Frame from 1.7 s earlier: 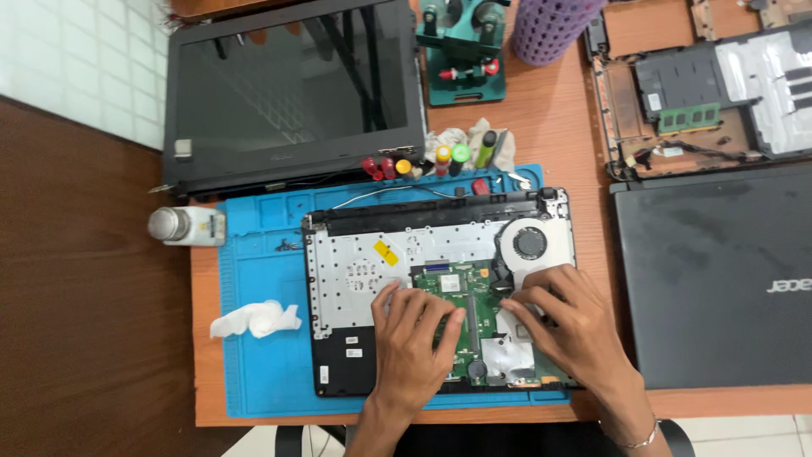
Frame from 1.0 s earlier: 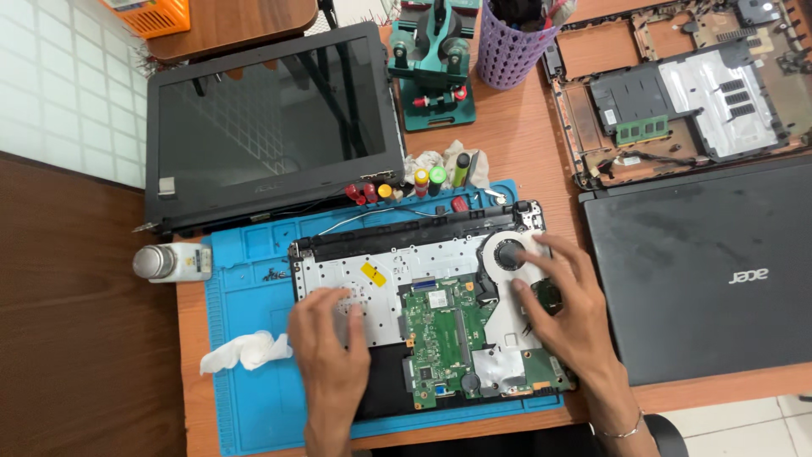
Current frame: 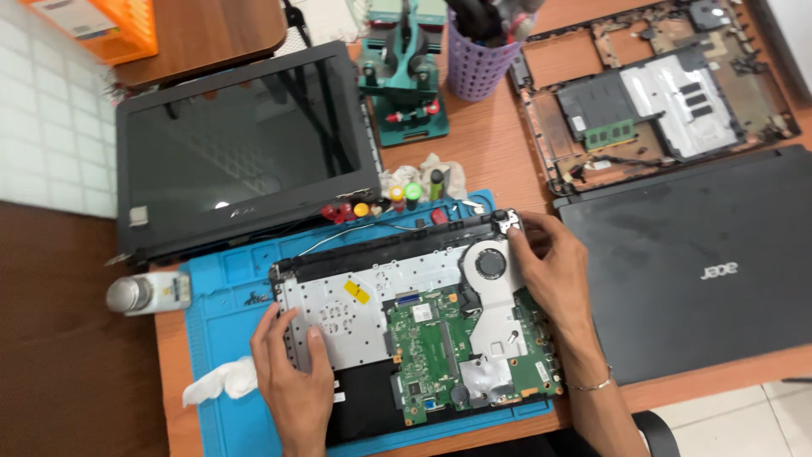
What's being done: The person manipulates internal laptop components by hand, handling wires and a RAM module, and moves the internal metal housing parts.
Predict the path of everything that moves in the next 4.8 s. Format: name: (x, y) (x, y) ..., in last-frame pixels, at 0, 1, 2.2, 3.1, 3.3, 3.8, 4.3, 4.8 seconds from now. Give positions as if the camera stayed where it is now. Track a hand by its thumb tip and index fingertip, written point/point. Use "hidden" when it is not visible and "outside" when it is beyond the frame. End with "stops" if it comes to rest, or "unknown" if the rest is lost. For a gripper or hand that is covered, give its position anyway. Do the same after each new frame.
black cable with white connector: (622, 164) (622, 164) (622, 164) (622, 164) (626, 157) (626, 162) (616, 160) (553, 214)
left hand: (314, 332)/(294, 314) (354, 305)/(333, 279) (427, 286)/(423, 288) (609, 172)/(608, 158) (625, 150)/(618, 135) (620, 154)/(610, 151) (623, 158)/(617, 154) (549, 232)/(542, 230)
right hand: (513, 230)/(522, 215) (481, 266)/(492, 220) (559, 260)/(566, 235) (706, 146)/(706, 113) (712, 133)/(711, 97) (731, 134)/(710, 101) (709, 154)/(706, 112) (629, 222)/(625, 197)

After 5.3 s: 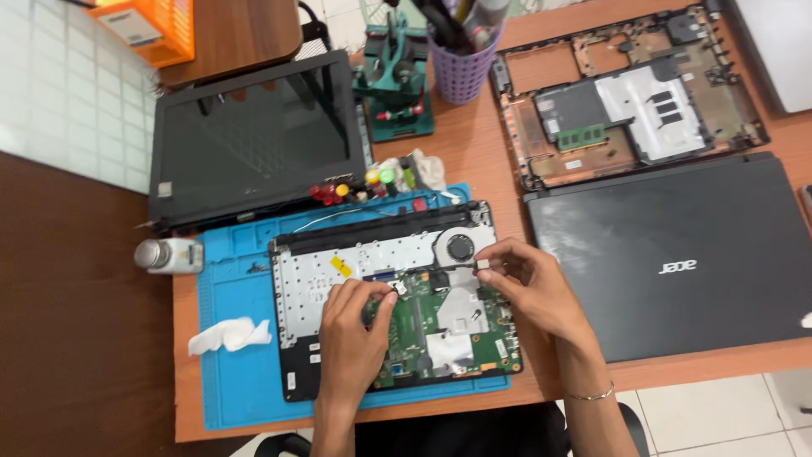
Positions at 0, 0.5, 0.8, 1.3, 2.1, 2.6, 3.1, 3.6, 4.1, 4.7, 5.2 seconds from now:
black cable with white connector: (439, 270) (400, 290) (385, 297) (325, 326) (359, 301) (414, 287) (442, 247) (445, 226) stops
left hand: (392, 297)/(388, 297) (358, 329)/(353, 329) (311, 324)/(309, 324) (297, 324)/(296, 324) (337, 305)/(341, 296) (402, 304)/(400, 294) (417, 262)/(416, 258) (425, 233)/(424, 225) stops
right hand: (478, 277)/(476, 262) (422, 269)/(418, 256) (369, 299)/(360, 280) (315, 342)/(313, 314) (362, 312)/(365, 300) (414, 284)/(422, 277) (491, 218)/(487, 192) (493, 220)/(479, 189) (504, 217)/(478, 192) (499, 209)/(477, 188) (495, 211)/(478, 188)

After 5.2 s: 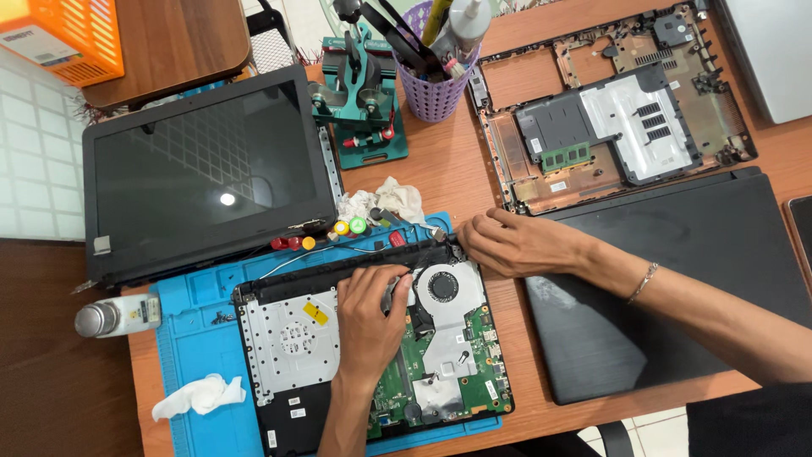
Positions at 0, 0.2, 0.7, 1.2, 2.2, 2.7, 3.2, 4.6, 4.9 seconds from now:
right hand: (484, 249)/(464, 225) (484, 247)/(465, 225) (489, 248)/(470, 227) (481, 249)/(473, 226) (478, 246)/(472, 230) (483, 247)/(465, 228) (468, 253)/(459, 229) (447, 231)/(460, 229) (445, 229)/(464, 232)

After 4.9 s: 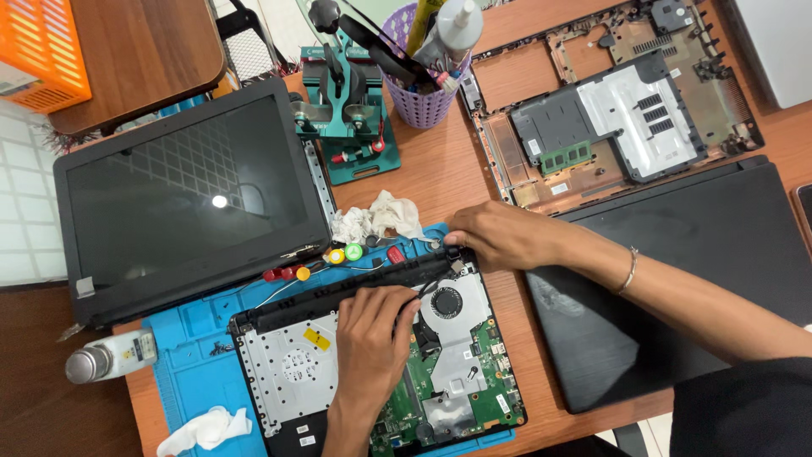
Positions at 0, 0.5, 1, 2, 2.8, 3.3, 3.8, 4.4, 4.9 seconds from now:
black cable with white connector: (433, 279) (438, 279) (439, 278) (440, 277) (444, 277) (451, 275) (435, 275) (437, 279) (431, 284)
left hand: (415, 306)/(412, 296) (416, 294)/(414, 281) (418, 288)/(416, 276) (416, 288)/(418, 278) (425, 285)/(430, 268) (418, 292)/(443, 273) (411, 287)/(418, 270) (403, 298)/(423, 280) (401, 293)/(419, 279)
right hand: (444, 242)/(464, 241) (490, 251)/(480, 240) (485, 274)/(474, 258) (479, 276)/(482, 264) (471, 270)/(478, 260) (476, 274)/(467, 266) (497, 293)/(461, 271) (494, 295)/(451, 270) (492, 296)/(449, 272)

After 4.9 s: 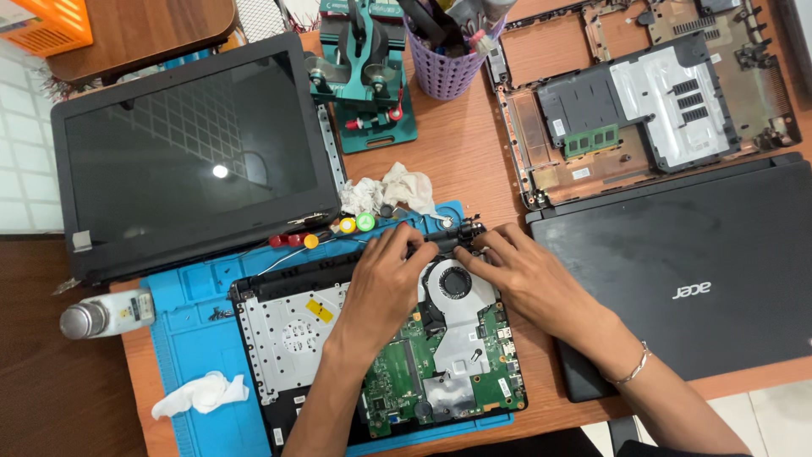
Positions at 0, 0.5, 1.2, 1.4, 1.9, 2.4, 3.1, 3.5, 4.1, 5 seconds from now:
black cable with white connector: (441, 258) (446, 257) (433, 263) (434, 263) (429, 270) stops
left hand: (410, 265)/(431, 251) (422, 267)/(429, 264) (398, 270)/(406, 257) (391, 279)/(409, 260) (400, 293)/(414, 274) (409, 290)/(410, 276) (406, 284)/(409, 272) (407, 281)/(410, 270) (413, 293)/(404, 272) (412, 315)/(419, 294)
right hand: (502, 275)/(461, 247) (503, 280)/(460, 247) (501, 285)/(458, 250) (502, 293)/(457, 250) (501, 303)/(449, 256) (501, 303)/(448, 254) (498, 298)/(448, 253) (505, 296)/(457, 255) (498, 285)/(459, 251) (497, 288)/(455, 250)

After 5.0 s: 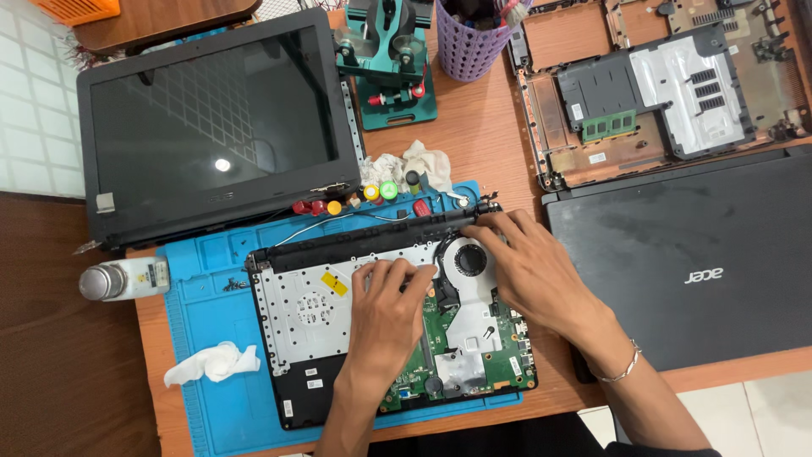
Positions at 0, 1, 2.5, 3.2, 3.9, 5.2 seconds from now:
black cable with white connector: (443, 245) (440, 243) (443, 244) (441, 243) (441, 247) (462, 233)
left hand: (423, 292)/(431, 270) (419, 249)/(417, 238) (416, 257)/(424, 243) (411, 261)/(432, 237) (419, 256)/(432, 243) (439, 263)/(450, 237)
right hand: (509, 266)/(469, 227) (509, 272)/(453, 231) (511, 276)/(457, 234) (497, 267)/(451, 233) (496, 267)/(450, 235) (519, 271)/(476, 228)

